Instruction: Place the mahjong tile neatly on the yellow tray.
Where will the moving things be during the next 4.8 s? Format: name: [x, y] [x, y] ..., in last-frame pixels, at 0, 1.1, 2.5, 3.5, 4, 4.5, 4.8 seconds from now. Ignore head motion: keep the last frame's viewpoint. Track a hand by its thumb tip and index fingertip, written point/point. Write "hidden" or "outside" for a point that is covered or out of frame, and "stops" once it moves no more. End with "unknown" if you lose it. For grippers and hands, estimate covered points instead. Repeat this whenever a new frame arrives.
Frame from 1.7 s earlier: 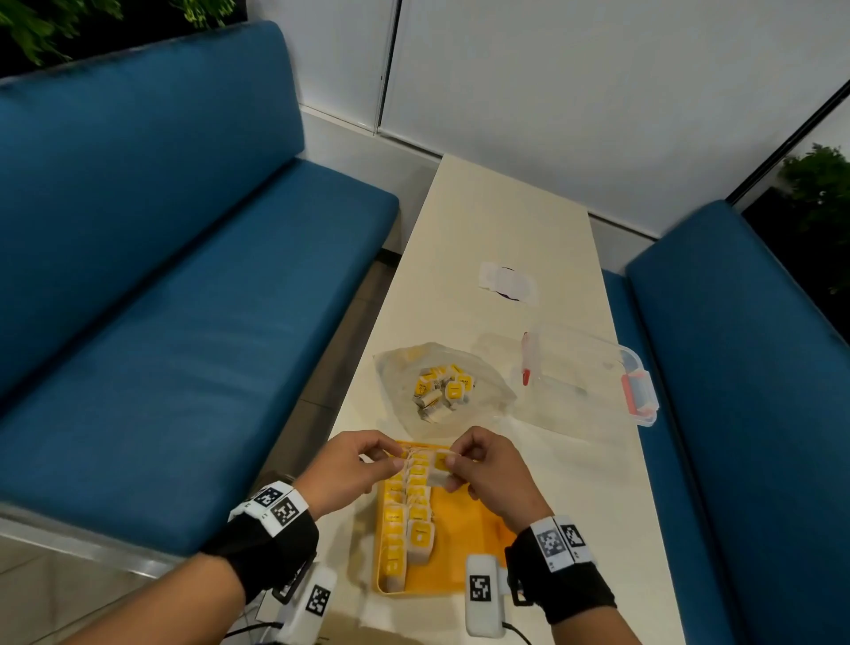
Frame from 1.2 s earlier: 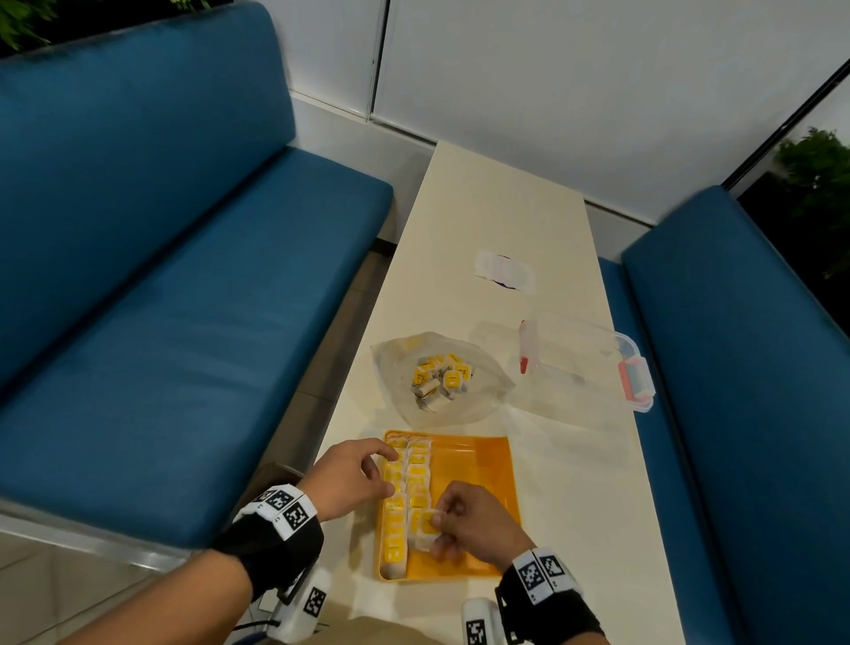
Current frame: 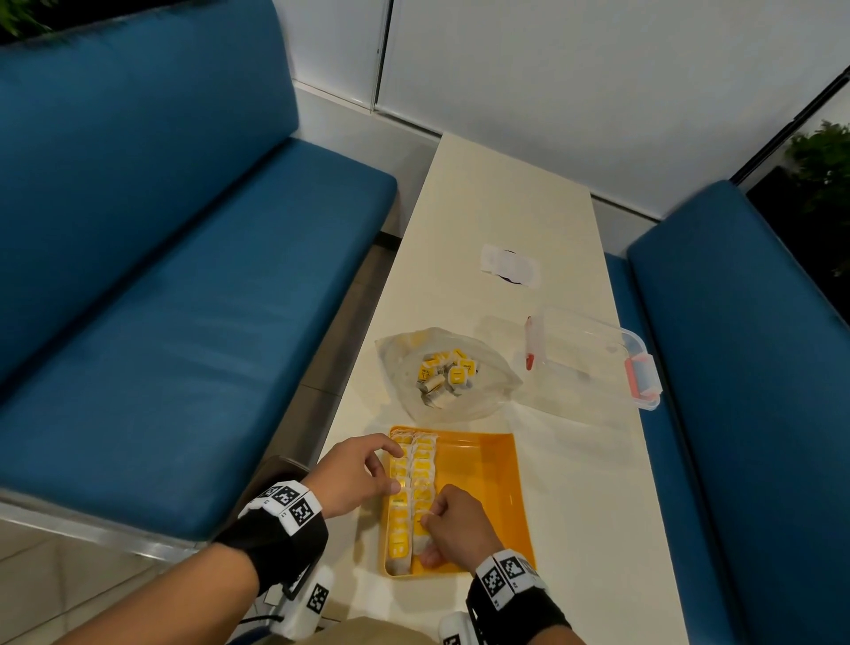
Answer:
yellow and white mahjong tile: hidden [387, 446] [427, 539] [419, 546] [424, 541] stops
yellow and white mahjong tile: hidden [369, 465] hidden hidden [380, 454] [399, 452] [400, 450]
left hand: [402, 488]/[403, 459] [394, 400]/[416, 430] [399, 488]/[401, 454] [405, 474]/[401, 448] [364, 377]/[413, 402] [397, 445]/[413, 435] [397, 444]/[398, 432]
right hand: [426, 517]/[433, 513] [393, 442]/[392, 441] [432, 532]/[436, 528] [425, 524]/[431, 518] [369, 476]/[384, 462] [410, 450]/[413, 435] [417, 465]/[404, 446]

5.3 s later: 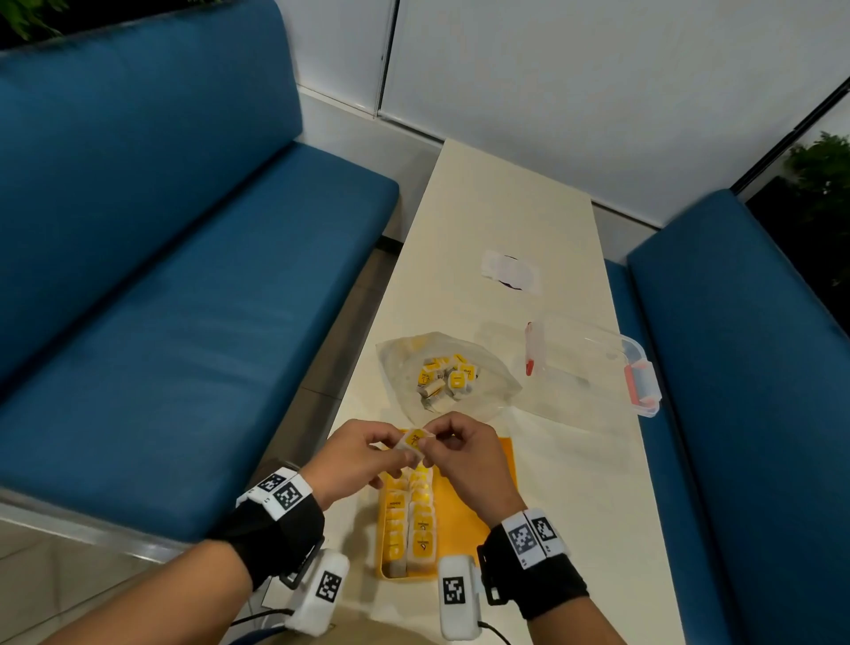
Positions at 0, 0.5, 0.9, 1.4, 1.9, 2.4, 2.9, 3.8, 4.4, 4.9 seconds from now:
clear plastic bag of tiles: [448, 378] [448, 378] [448, 378] [448, 378] [448, 378] [450, 376] [458, 376] [466, 387] [473, 378] [464, 381]
yellow and white mahjong tile: [416, 440] [430, 535] [420, 558] [420, 555] [422, 553] [425, 551] hidden hidden hidden hidden
left hand: [413, 458]/[413, 458] [399, 500]/[400, 477] [394, 509]/[398, 480] [393, 508]/[397, 480] [398, 490]/[397, 470] [404, 358]/[390, 371] [454, 378]/[464, 371] [463, 403]/[455, 393] unknown
right hand: [422, 440]/[423, 439] [436, 524]/[437, 522] [426, 554]/[424, 552] [429, 545]/[435, 533] [422, 543]/[436, 539] [507, 380]/[506, 383] [511, 379]/[506, 372] [516, 394]/[507, 386] stops

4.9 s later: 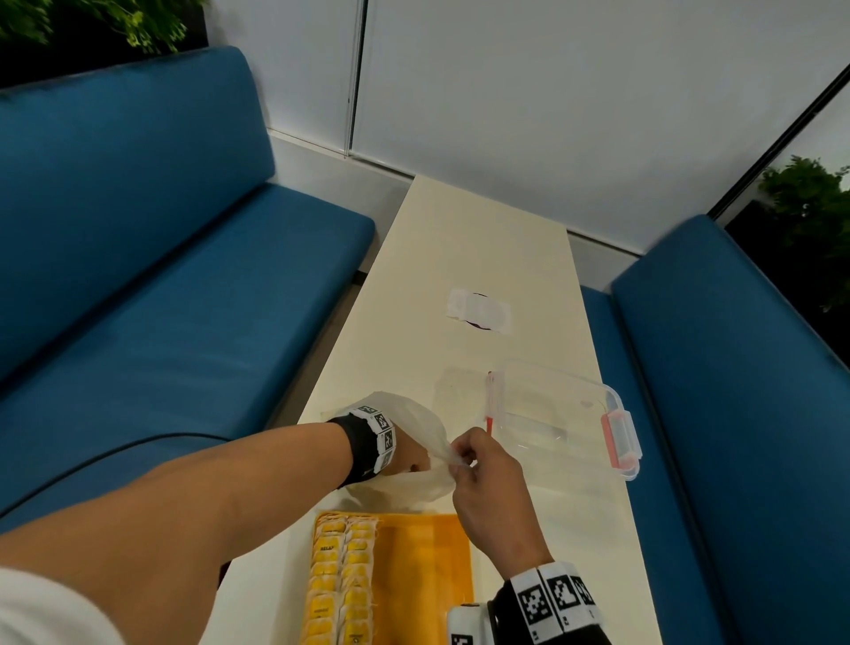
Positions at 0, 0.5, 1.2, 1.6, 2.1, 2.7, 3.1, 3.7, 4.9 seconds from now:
handful of yellow and white tiles: hidden hidden hidden hidden [429, 439] [377, 428] [340, 498] [307, 556] [306, 540]
left hand: [410, 464]/[402, 474] [411, 453]/[411, 440] [402, 459]/[399, 440] [391, 455]/[389, 463] [427, 446]/[421, 451] [383, 411]/[383, 391] [345, 477]/[356, 453] [317, 521]/[345, 509] [310, 494]/[336, 511]
right hand: [458, 462]/[448, 458] [457, 464]/[449, 461] [454, 465]/[444, 460] [454, 462]/[444, 454] [479, 448]/[467, 443] [466, 458]/[464, 454] [372, 540]/[371, 497] [309, 579]/[306, 538] [368, 594]/[365, 539]

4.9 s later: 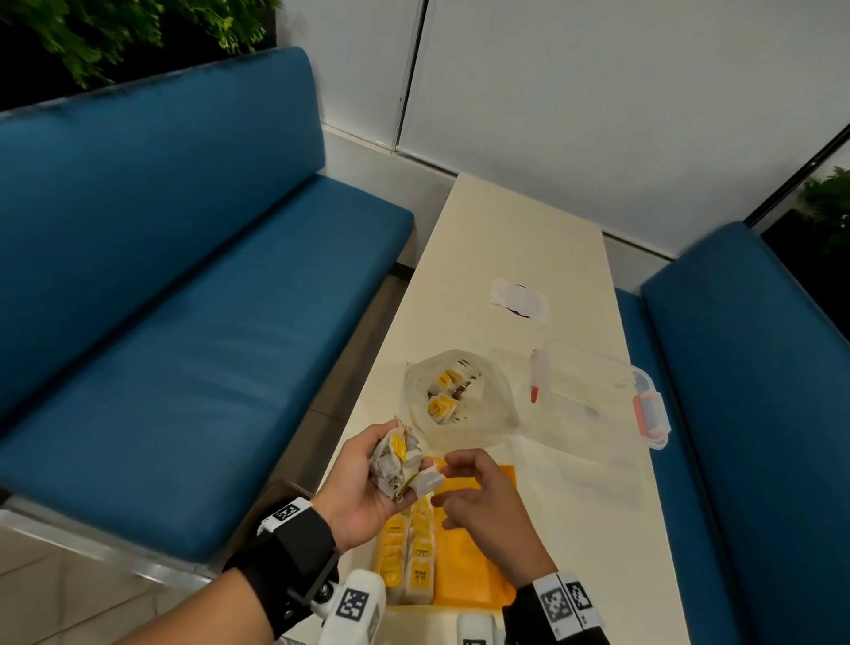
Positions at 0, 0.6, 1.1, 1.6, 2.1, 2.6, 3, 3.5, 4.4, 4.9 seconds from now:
handful of yellow and white tiles: [397, 460] [397, 453] [383, 461] [371, 467] [367, 464] [365, 472] [368, 481] stops
yellow and white mahjong tile: [426, 481] [422, 487] [461, 464] [461, 497] [456, 487] [450, 477] [444, 471] stops
yellow and white mahjong tile: hidden hidden hidden [409, 473] [408, 474] [409, 473] [408, 471] [409, 470] [406, 473] [474, 486]
left hand: [400, 424]/[419, 442] [401, 422]/[426, 436] [389, 433]/[405, 442] [375, 440]/[392, 446] [367, 437]/[386, 441] [366, 446]/[385, 451] [370, 454]/[390, 460] stops
right hand: [445, 506]/[443, 464] [434, 480]/[425, 469] [473, 453]/[469, 456] [467, 497]/[464, 479] [477, 479]/[462, 473] [466, 471]/[457, 473] [451, 465]/[453, 466] [451, 457]/[454, 455] [415, 475]/[418, 475] [484, 493]/[483, 487]

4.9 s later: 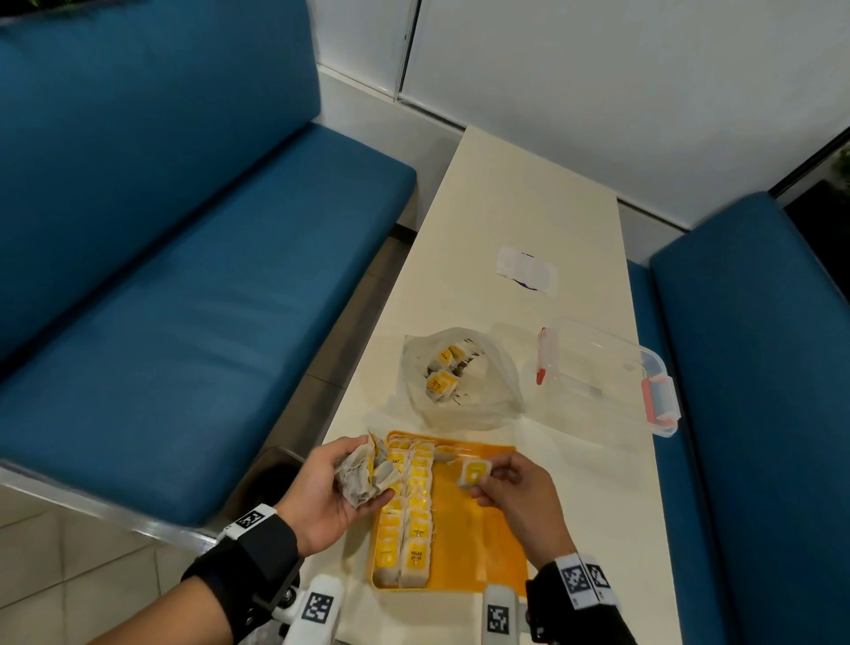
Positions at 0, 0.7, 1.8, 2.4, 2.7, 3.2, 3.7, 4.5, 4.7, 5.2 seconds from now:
yellow and white mahjong tile: [474, 472] [450, 464] hidden hidden [447, 456] stops
yellow and white mahjong tile: hidden hidden hidden [394, 461] [420, 439] [473, 486] [461, 479] [446, 473] stops
left hand: [369, 442]/[389, 447] [367, 443]/[389, 450] [383, 441]/[404, 447] [382, 439]/[400, 446] [382, 438]/[403, 446] [377, 431]/[392, 439] [381, 433]/[395, 441] [379, 437]/[394, 449] [378, 439]/[392, 451] [387, 439]/[407, 453]
right hand: [484, 480]/[484, 474] [461, 470]/[458, 463] [416, 465]/[398, 443] [399, 463]/[390, 460] [435, 434]/[431, 428] [478, 492]/[474, 480] [475, 484]/[467, 478] [451, 464]/[454, 464] [450, 460]/[453, 462] [452, 455]/[462, 471]

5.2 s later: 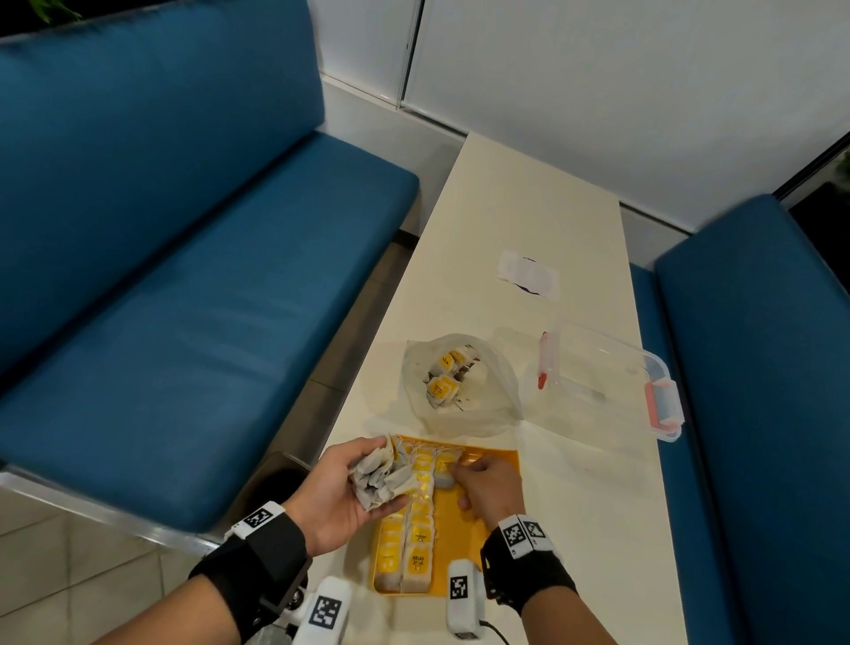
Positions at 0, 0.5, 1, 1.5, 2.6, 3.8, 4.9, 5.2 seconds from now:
handful of yellow and white tiles: [382, 476] [398, 483] [392, 486] [392, 481] [386, 481] [385, 481] [393, 473] [390, 473]
yellow and white mahjong tile: hidden [422, 455] [400, 460] [420, 439] [476, 465] [447, 486] hidden hidden
left hand: [387, 444]/[407, 458] [404, 453]/[426, 464] [402, 452]/[419, 462] [397, 452]/[418, 461] [392, 450]/[416, 462] [393, 454]/[415, 465] [401, 441]/[419, 444] [397, 430]/[425, 443]
right hand: [453, 460]/[463, 476] [415, 470]/[405, 441] [407, 458]/[410, 453] [428, 432]/[428, 427] [486, 464]/[483, 456] [454, 480]/[456, 476] [400, 445]/[415, 461] [403, 453]/[413, 460]

